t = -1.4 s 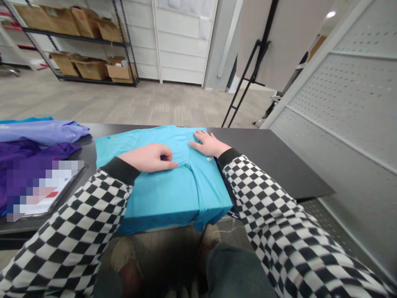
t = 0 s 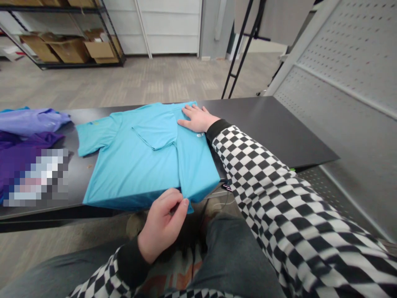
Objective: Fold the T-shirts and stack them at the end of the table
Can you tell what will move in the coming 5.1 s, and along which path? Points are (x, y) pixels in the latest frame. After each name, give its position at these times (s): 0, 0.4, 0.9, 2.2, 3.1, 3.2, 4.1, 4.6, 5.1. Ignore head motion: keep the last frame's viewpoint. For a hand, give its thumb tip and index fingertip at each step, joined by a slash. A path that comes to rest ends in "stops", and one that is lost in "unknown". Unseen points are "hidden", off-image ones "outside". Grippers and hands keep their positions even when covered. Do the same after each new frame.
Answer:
light blue T-shirt: (155, 161) (155, 162) (161, 161) (167, 167) (176, 161) stops
left hand: (186, 199)/(183, 213) (197, 201)/(198, 200) (180, 247)/(178, 242) (178, 103)/(175, 105) (150, 107)/(157, 107) (152, 107)/(157, 108) (156, 111)/(157, 113) (134, 186)/(127, 189) (146, 198)/(137, 212)
right hand: (178, 122)/(181, 110) (178, 121)/(181, 110) (179, 121)/(182, 110) (165, 109)/(170, 117) (190, 123)/(195, 125) (192, 123)/(198, 125) (197, 123)/(204, 122) (176, 125)/(173, 117) (173, 130)/(170, 119)

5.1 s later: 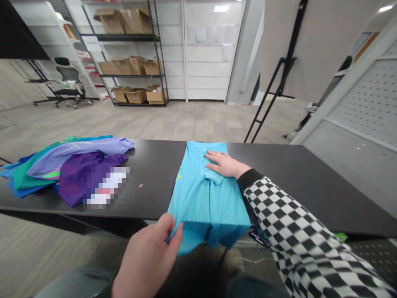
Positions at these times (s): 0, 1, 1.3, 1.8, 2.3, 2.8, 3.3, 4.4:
left hand: (180, 227)/(169, 239) (190, 144)/(185, 147) (190, 140)/(187, 141) (202, 152)/(203, 146) (208, 159)/(208, 150) stops
right hand: (206, 166)/(203, 155) (207, 166)/(204, 156) (207, 165)/(204, 155) (215, 160)/(214, 159) (196, 228)/(198, 237) (207, 230)/(212, 246) (198, 248)/(204, 250) (222, 279)/(218, 281)

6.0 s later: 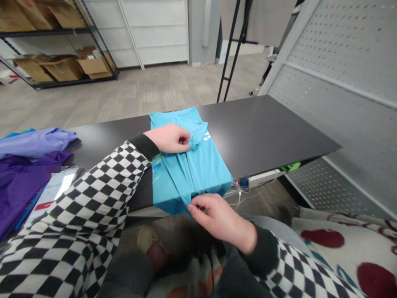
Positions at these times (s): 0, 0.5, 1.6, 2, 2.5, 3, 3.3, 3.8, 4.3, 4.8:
light blue T-shirt: (188, 161) (188, 162) (188, 161) (190, 162) (189, 162) (191, 162) (191, 163) (192, 172) (193, 179) (195, 225)
left hand: (190, 147)/(181, 148) (196, 137)/(186, 142) (197, 137)/(187, 142) (184, 147)/(185, 150) (162, 258)/(163, 268) (160, 245)/(163, 237) (173, 218)/(167, 206) (191, 220)/(186, 209) unknown
right hand: (189, 206)/(199, 218) (194, 204)/(203, 214) (204, 209)/(206, 212) (216, 200)/(225, 205) (223, 205)/(227, 211) (218, 203)/(220, 203) (218, 195)/(223, 196) (209, 203)/(212, 194) (210, 228)/(211, 227) (238, 296)/(241, 241)

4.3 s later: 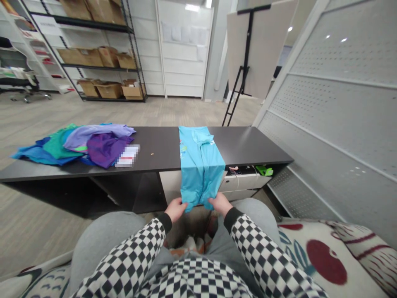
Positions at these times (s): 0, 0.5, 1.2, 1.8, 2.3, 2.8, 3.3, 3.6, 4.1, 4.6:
light blue T-shirt: (201, 167) (203, 179) (205, 177) (205, 181) (203, 162) (198, 147) (196, 150) (197, 140) (197, 148) (201, 160)
right hand: (208, 200)/(209, 201) (222, 211)/(227, 198) (241, 215)/(227, 210) (239, 217)/(231, 213) (234, 177)/(229, 175) (212, 122)/(209, 125) (211, 130)/(215, 124) (207, 150)/(203, 144) (213, 168)/(206, 164) (227, 179)/(222, 176)

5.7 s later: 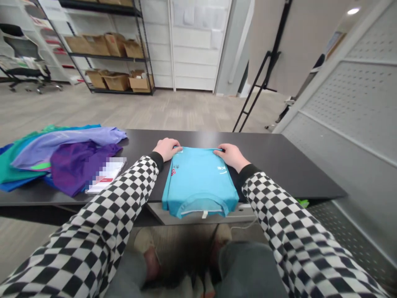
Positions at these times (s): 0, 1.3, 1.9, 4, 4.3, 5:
light blue T-shirt: (200, 180) (191, 160) (191, 158) (213, 160) (216, 160) (221, 162)
left hand: (182, 148)/(179, 149) (188, 155)/(186, 146) (211, 164)/(206, 149) (243, 164)/(229, 151) (248, 167)/(234, 153) (245, 169)/(238, 154)
right hand: (215, 151)/(216, 152) (211, 179)/(203, 177) outside unknown

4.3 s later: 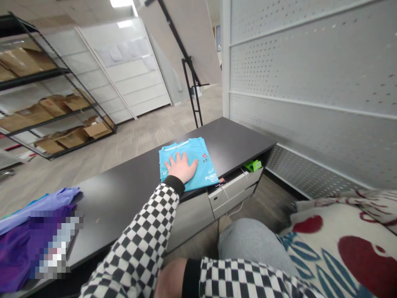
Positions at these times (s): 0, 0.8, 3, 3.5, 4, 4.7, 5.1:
light blue T-shirt: (187, 164) (192, 163) (207, 152) (220, 138) (218, 133) stops
lavender T-shirt: (42, 206) (42, 206) (42, 206) (42, 206) (42, 206) (42, 206) (52, 205)
left hand: (197, 160)/(186, 153) (196, 162)/(190, 152) (225, 150)/(215, 140) (236, 135)/(226, 128) (166, 159)/(166, 151) (78, 231)/(88, 227) outside

